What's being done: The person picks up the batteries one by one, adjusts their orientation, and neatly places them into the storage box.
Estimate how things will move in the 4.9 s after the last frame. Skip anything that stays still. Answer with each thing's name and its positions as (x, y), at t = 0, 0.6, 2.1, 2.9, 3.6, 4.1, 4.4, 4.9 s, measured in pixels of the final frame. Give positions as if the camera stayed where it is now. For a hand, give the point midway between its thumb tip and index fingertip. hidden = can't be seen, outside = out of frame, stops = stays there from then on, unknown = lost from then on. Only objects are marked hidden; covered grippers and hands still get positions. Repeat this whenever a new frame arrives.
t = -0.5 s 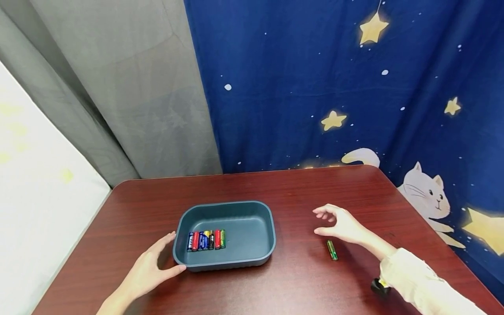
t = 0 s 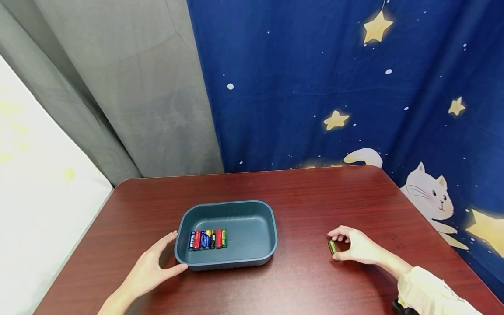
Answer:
green battery: (333, 249) (334, 250) (305, 216) (256, 212) (233, 226) (230, 236) stops
right hand: (326, 247) (330, 253) (301, 219) (252, 215) (228, 229) (225, 237) (225, 240) (222, 240)

